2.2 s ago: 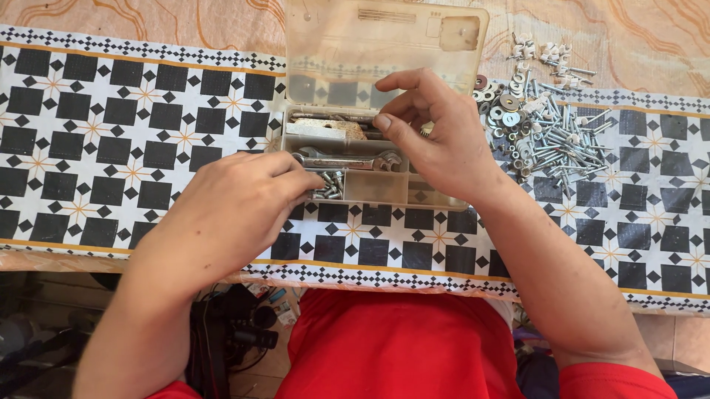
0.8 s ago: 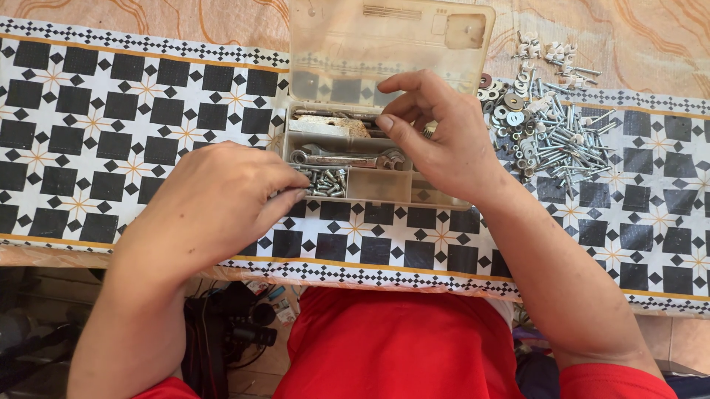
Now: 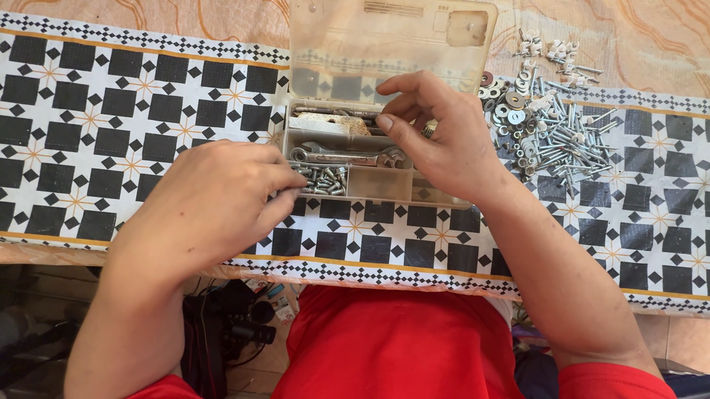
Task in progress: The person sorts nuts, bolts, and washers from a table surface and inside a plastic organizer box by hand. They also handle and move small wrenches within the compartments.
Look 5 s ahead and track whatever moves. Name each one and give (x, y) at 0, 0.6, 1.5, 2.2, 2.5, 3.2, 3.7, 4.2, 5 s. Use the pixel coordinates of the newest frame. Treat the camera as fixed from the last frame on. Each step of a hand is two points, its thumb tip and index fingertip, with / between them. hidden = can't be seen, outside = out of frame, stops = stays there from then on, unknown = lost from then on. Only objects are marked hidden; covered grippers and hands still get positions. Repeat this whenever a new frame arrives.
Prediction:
small metal bolt: hidden hidden hidden hidden (491, 176) (491, 176) (491, 176) (496, 175) (421, 92)
left hand: (289, 195)/(295, 184) (288, 196)/(293, 190) (303, 200)/(292, 198) (333, 158)/(344, 101) (317, 175)/(345, 94) (297, 169)/(316, 90) (299, 166)/(314, 92) (386, 126)/(397, 78) (407, 121)/(408, 86)
right hand: (384, 119)/(385, 91) (384, 120)/(383, 94) (383, 121)/(382, 95) (435, 104)/(434, 74) (493, 106)/(497, 80) (534, 118)/(537, 92) (539, 140)/(540, 121) (508, 187)/(505, 172) (435, 100)/(433, 81)

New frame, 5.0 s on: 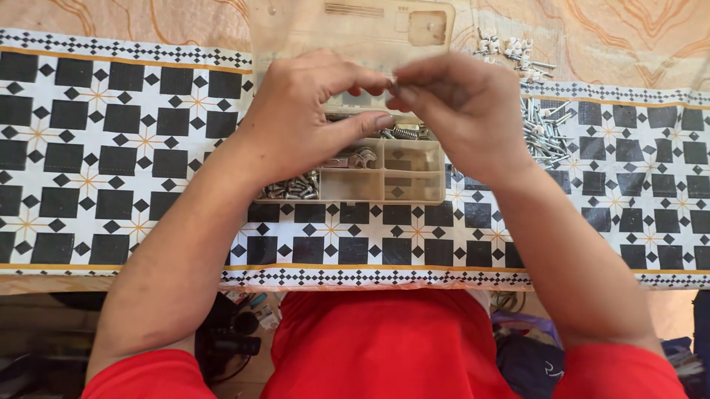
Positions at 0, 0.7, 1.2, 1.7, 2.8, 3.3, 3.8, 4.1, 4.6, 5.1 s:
small metal bolt: (394, 86) (364, 89) (332, 56) (310, 168) (307, 189) hidden hidden hidden hidden hidden
left hand: (382, 116)/(380, 82) (357, 98)/(364, 76) (330, 67)/(337, 50) (301, 171)/(303, 155) (295, 195)/(299, 183) (289, 195)/(299, 184) (294, 190)/(299, 183) (306, 138)/(309, 128) (356, 80)/(353, 70) (355, 82)/(352, 75)
right hand: (408, 96)/(404, 78) (375, 95)/(383, 81) (380, 84)/(380, 71) (378, 90)/(376, 77) (374, 102)/(374, 78) (373, 104)/(373, 79) (371, 106)/(371, 82) (372, 104)/(372, 80) (376, 98)/(375, 78) (467, 86)/(468, 68)

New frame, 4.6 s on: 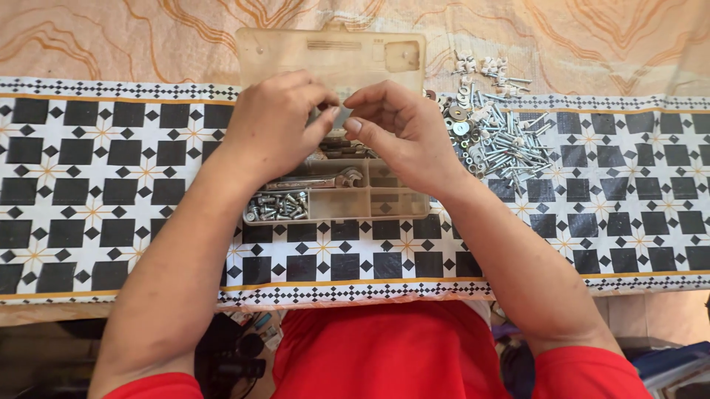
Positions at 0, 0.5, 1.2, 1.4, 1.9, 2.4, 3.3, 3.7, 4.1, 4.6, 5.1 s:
translucent plastic organizer box: (333, 135) (333, 135) (333, 135) (333, 135) (333, 135) (332, 135) (350, 138) stops
small metal bolt: hidden hidden hidden hidden (449, 160) (453, 150) (453, 151) (451, 154) (455, 141) (396, 153) (363, 135)
left hand: (333, 108)/(331, 99) (333, 110)/(330, 103) (329, 108)/(327, 99) (329, 107)/(327, 99) (356, 250)/(372, 124) (327, 226)/(379, 128) (338, 231)/(400, 153) (345, 232)/(407, 154) (374, 235)/(392, 113) (364, 153)/(369, 122) (359, 146)/(361, 122)
right hand: (353, 124)/(350, 105) (437, 107)/(437, 91) (448, 191)/(440, 168) (444, 190)/(433, 172) (454, 168)/(455, 154) (460, 156)/(464, 142) (457, 158)/(462, 143) (455, 159)/(459, 146) (459, 146)/(459, 133) (409, 153)/(408, 141) (376, 140)/(377, 123)

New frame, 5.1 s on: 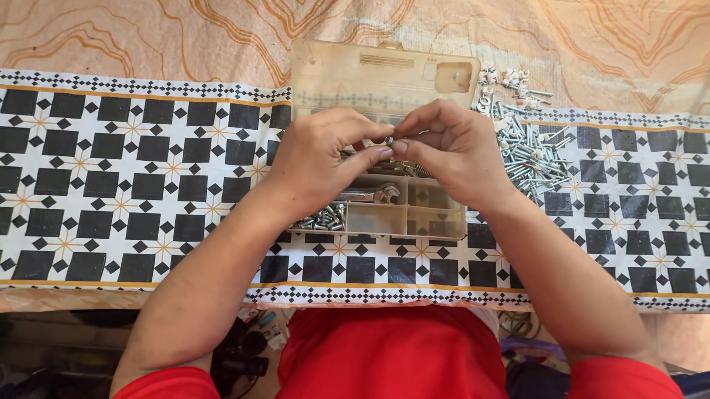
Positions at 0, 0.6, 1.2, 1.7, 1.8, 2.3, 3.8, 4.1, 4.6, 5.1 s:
small metal bolt: (389, 141) (386, 140) (345, 189) (316, 202) (313, 201) (305, 203) hidden hidden hidden hidden
left hand: (387, 152)/(389, 129) (380, 146)/(385, 130) (334, 194)/(346, 181) (303, 210)/(310, 196) (302, 204)/(306, 194) (296, 209)/(301, 197) (301, 226)/(305, 219) (302, 226)/(302, 220) (348, 166)/(357, 138) (404, 170)/(398, 104)
right hand: (401, 146)/(403, 130) (398, 144)/(399, 132) (394, 147)/(390, 137) (394, 150)/(390, 139) (394, 150)/(390, 139) (393, 152)/(389, 140) (392, 155)/(389, 141) (393, 155)/(388, 141) (396, 148)/(392, 127) (493, 103)/(491, 74)

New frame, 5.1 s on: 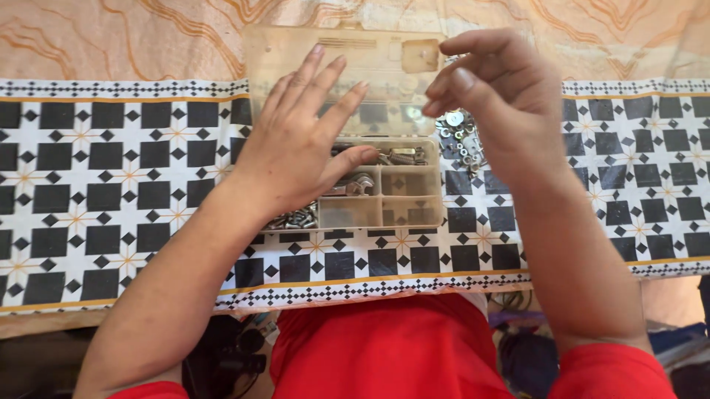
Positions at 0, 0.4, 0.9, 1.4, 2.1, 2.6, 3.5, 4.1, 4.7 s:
small metal bolt: hidden hidden hidden hidden (451, 155) (449, 131) (345, 120) (345, 122) (308, 208)
left hand: (374, 157)/(361, 88) (350, 138)/(359, 91) (345, 138)/(357, 91) (344, 137)/(354, 92) (341, 127)/(351, 89) (337, 127)/(347, 90) (338, 133)/(342, 114) (334, 130)/(338, 112) (293, 212)/(305, 201)
right hand: (456, 79)/(451, 48) (464, 123)/(456, 109) (454, 141)/(438, 133) (447, 177)/(445, 162) (456, 164)/(461, 153) (457, 137)/(458, 126) (359, 128)/(361, 113) stops

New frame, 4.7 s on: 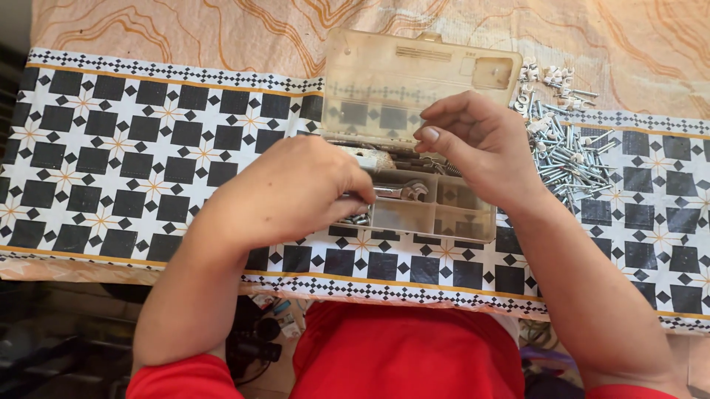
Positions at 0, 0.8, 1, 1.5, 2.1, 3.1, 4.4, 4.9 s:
small dark screw: hidden hidden hidden hidden hidden (511, 166) (505, 127) (424, 128)
left hand: (353, 205)/(365, 196) (355, 206)/(353, 204) (351, 209)/(354, 206) (349, 212)/(354, 208) (392, 161)/(392, 142) (420, 150)/(415, 100) (413, 142)/(408, 101) (402, 137)/(410, 111)
right hand: (430, 134)/(429, 117) (427, 134)/(426, 119) (428, 133)/(426, 119) (427, 136)/(425, 119) (439, 122)/(434, 112) (520, 176)/(514, 163) (512, 138)/(510, 125) (436, 135)/(432, 107)

